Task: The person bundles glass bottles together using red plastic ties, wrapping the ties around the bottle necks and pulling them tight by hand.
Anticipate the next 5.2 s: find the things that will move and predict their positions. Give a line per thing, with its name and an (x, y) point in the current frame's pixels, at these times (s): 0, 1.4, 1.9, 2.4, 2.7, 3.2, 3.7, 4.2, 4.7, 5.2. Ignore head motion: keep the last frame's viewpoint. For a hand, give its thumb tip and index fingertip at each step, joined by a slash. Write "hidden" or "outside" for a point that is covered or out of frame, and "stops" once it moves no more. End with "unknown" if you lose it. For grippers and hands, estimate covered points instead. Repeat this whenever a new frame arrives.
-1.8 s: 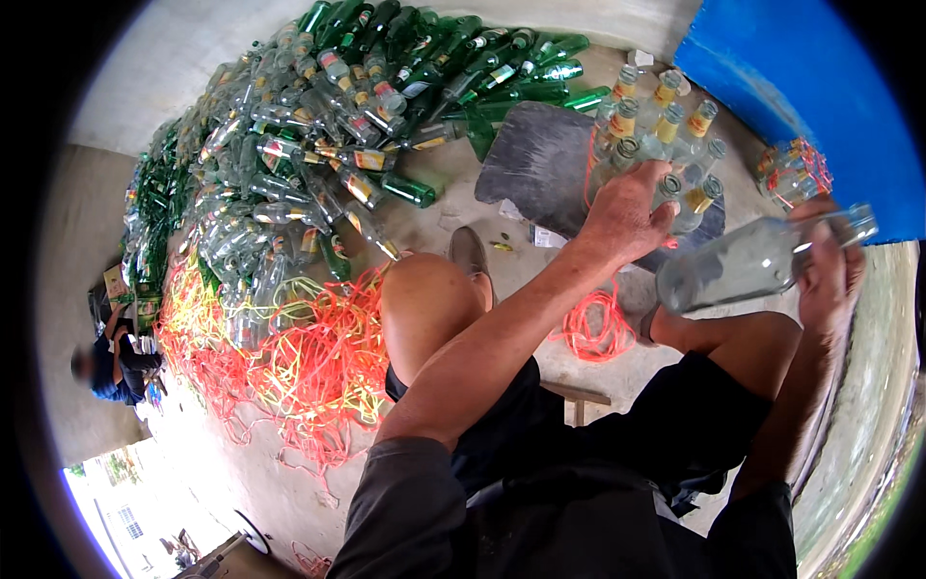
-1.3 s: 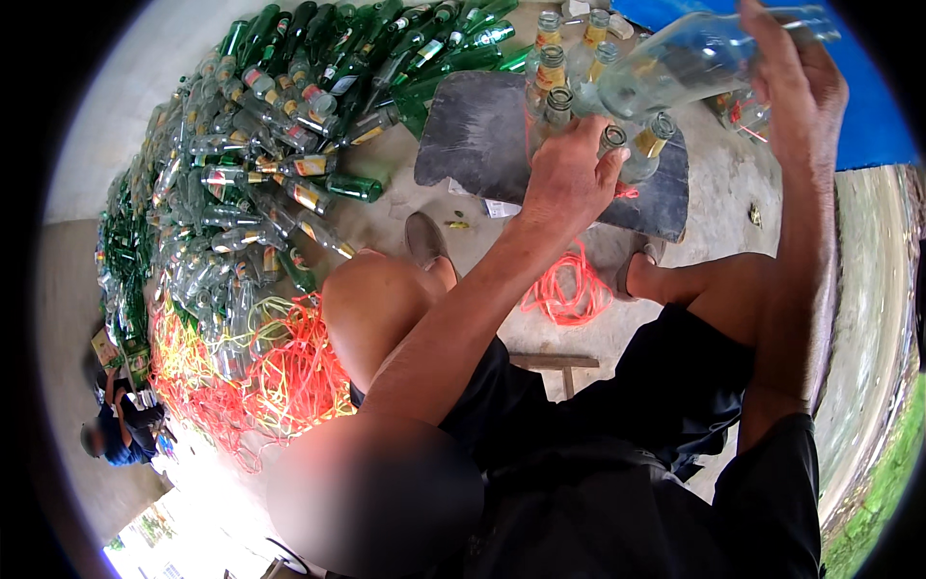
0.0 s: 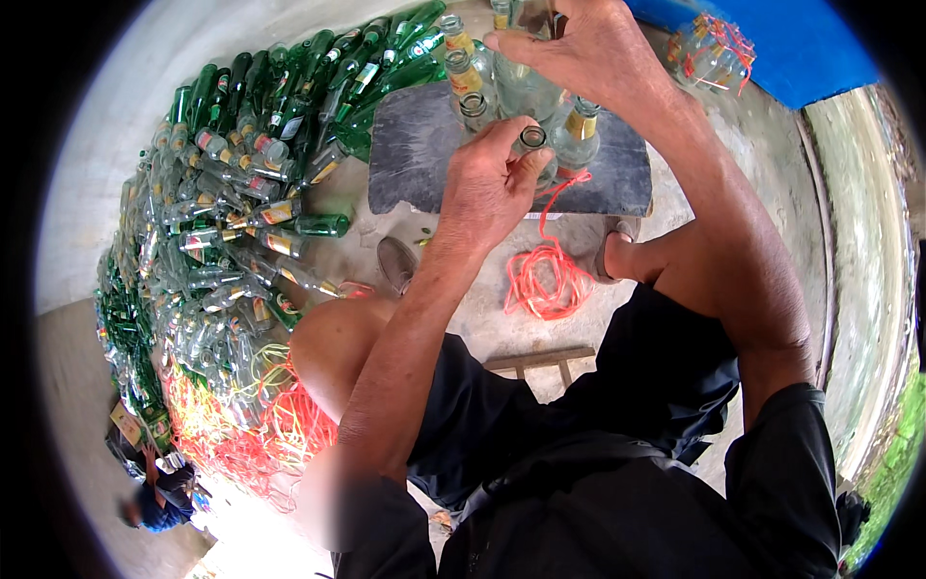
clear unlabeled glass bottle: (527, 75) (525, 85) (512, 100) hidden hidden hidden (525, 89) (520, 87) stops
right hand: (505, 38)/(539, 13) (503, 71)/(524, 41) (515, 74)/(518, 47) (508, 76)/(521, 64) (511, 86)/(531, 74) (509, 86)/(530, 71) (525, 88)/(533, 72) (515, 97)/(526, 76) (519, 107)/(522, 82) (512, 103)/(522, 83)

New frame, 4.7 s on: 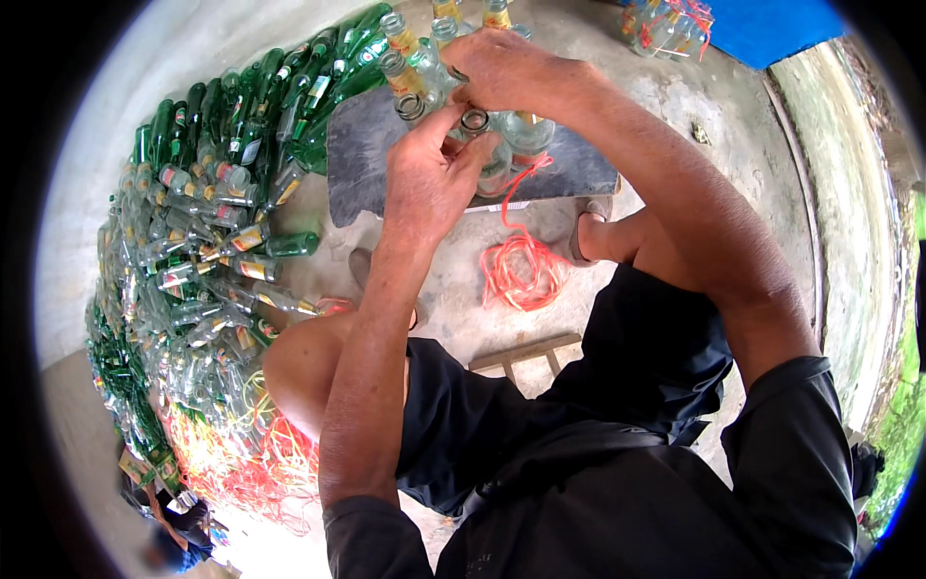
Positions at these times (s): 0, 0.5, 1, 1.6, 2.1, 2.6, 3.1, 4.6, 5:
red plastic tie: (522, 271) (522, 271) (522, 271) (522, 271) (519, 255) (536, 236) (560, 167) (601, 133) (607, 134)
left hand: (492, 144)/(480, 110) (490, 144)/(476, 129) (492, 150)/(475, 133) (486, 165)/(468, 136) (479, 170)/(452, 132) (477, 179)/(462, 162) (525, 172)/(518, 137) (544, 110)/(524, 83) (541, 113)/(522, 88)
right hand: (464, 99)/(465, 72) (456, 96)/(464, 74) (464, 90)/(463, 62) (524, 216)/(527, 205) (509, 202)/(510, 206) (555, 199)/(550, 209) (597, 178)/(594, 184) (528, 60)/(539, 61) (533, 51)/(545, 51)

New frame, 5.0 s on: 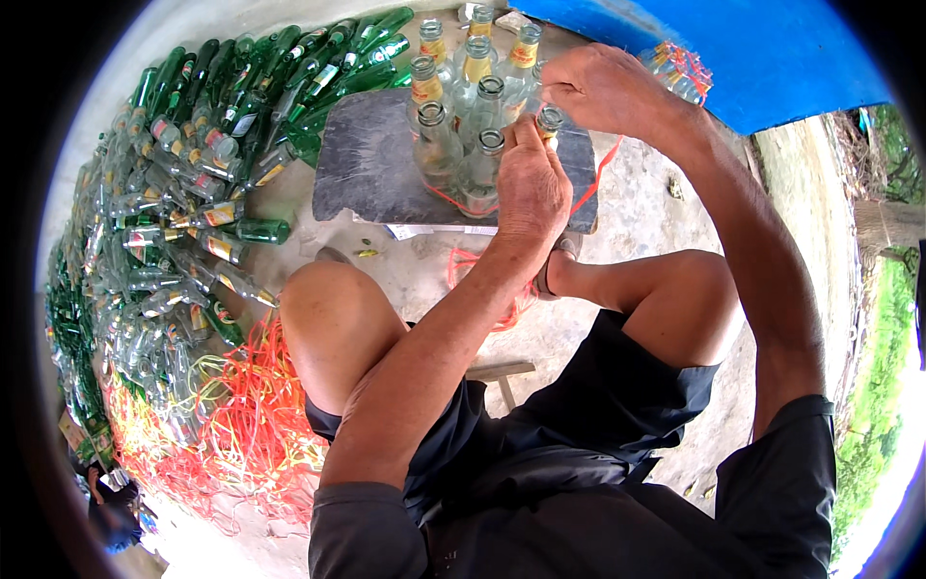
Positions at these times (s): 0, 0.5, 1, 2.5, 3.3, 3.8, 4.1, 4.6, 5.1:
red plastic tie: (598, 177) (603, 209) (571, 143) (562, 198) (583, 163) (582, 142) (565, 119) (481, 53) (410, 71)
left hand: (546, 146)/(536, 120) (545, 145)/(536, 120) (546, 146)/(531, 118) (542, 194)/(541, 186) (489, 160)/(509, 169) (475, 158)/(496, 165) (467, 157)/(490, 167) (442, 155)/(472, 168) (434, 153)/(468, 168)
right hand: (556, 88)/(566, 91) (574, 117)/(581, 119) (576, 157)/(584, 156) (591, 227)/(597, 225) (682, 185)/(679, 192) (719, 137)/(720, 149) (696, 97)/(702, 111) outside outside

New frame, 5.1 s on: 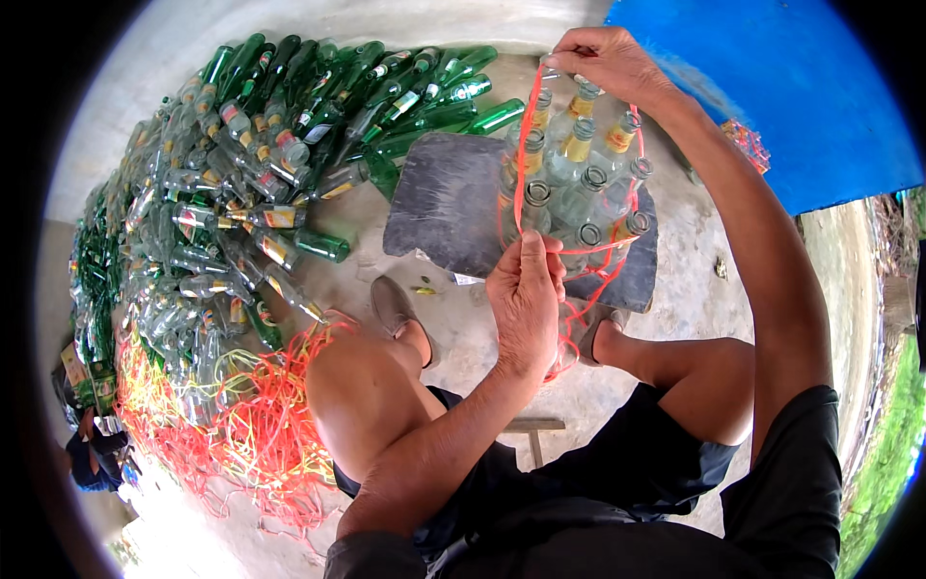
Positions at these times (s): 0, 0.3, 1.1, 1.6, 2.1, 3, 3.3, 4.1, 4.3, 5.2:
red plastic tie: (524, 145) (516, 151) (520, 169) (552, 231) (574, 239) (574, 240) (578, 239) (581, 238) (579, 239) (592, 236)
left hand: (533, 232)/(560, 252) (528, 231)/(555, 251) (540, 215)/(561, 238) (549, 235)/(561, 247) (629, 259)/(616, 217) (624, 239)/(622, 219) (623, 234)/(621, 222) (627, 236)/(624, 218) (620, 243)/(613, 215) (627, 240)/(619, 211)
right hand: (552, 63)/(557, 64) (522, 72)/(532, 72) (589, 88)/(599, 95) (657, 147)/(652, 155) (667, 203)/(666, 203) (640, 236)/(646, 233) (644, 257)/(649, 256) (635, 273)/(636, 259) (628, 261)/(631, 248) (624, 192)/(638, 185)

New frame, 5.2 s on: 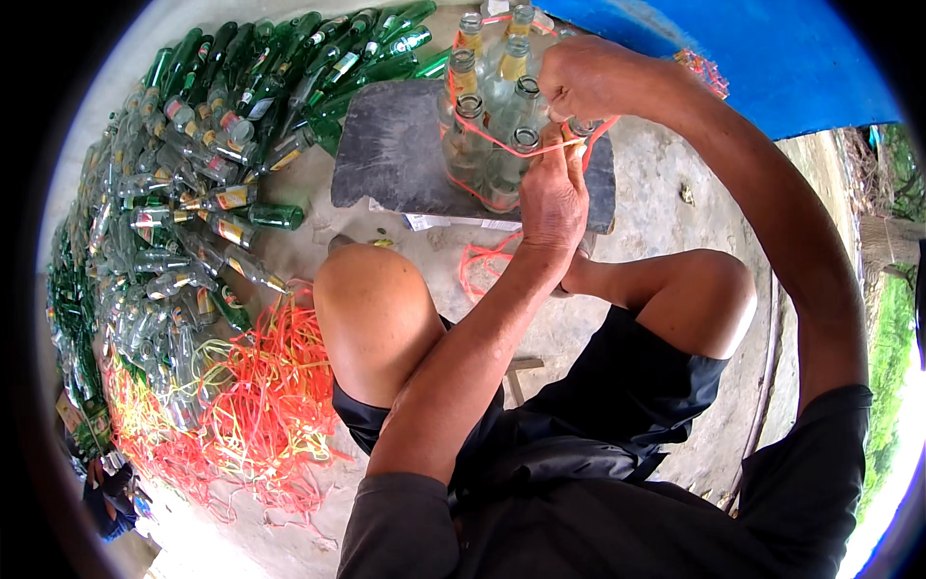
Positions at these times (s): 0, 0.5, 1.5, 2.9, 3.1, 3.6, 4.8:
red plastic tie: (538, 151) (540, 152) (557, 146) (516, 153) (529, 153) (536, 149) (551, 140)
left hand: (576, 151)/(563, 123) (575, 149)/(569, 128) (577, 173)/(565, 142) (539, 158)/(525, 182) (539, 159)/(527, 181) (539, 163)/(540, 190) (555, 156)/(563, 184)
right hand: (567, 104)/(580, 95) (582, 103)/(598, 101) (588, 197)/(589, 201) (555, 138)/(559, 135) (552, 140)/(551, 136) (546, 117)/(538, 110) (560, 82)/(562, 76)

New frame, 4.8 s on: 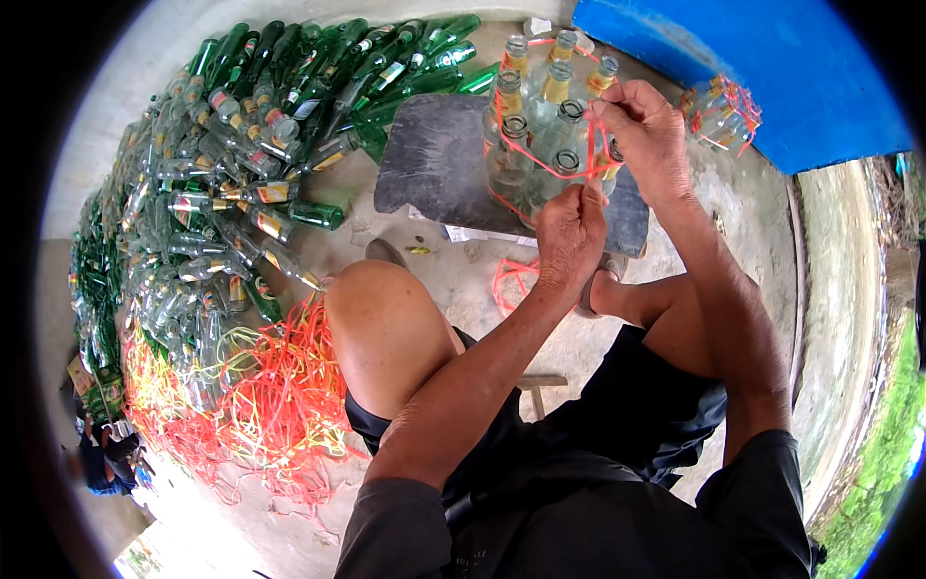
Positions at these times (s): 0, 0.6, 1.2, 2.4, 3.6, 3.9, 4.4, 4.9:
red plastic tie: (590, 164) (589, 164) (587, 167) (576, 172) (584, 184) (566, 197) (553, 211) (545, 245)
left hand: (594, 179)/(599, 207) (598, 176)/(604, 196) (598, 171)/(607, 189) (575, 201)/(584, 215) (560, 164)/(551, 173) (555, 130)/(550, 131) (537, 142)/(527, 142) (532, 165)/(528, 164)
right hand: (601, 108)/(602, 102) (597, 118)/(587, 96) (585, 119)/(572, 96) (567, 119)/(557, 99) (588, 164)/(572, 115) (588, 161)/(571, 114) (594, 159)/(573, 113) (598, 157)/(575, 113)

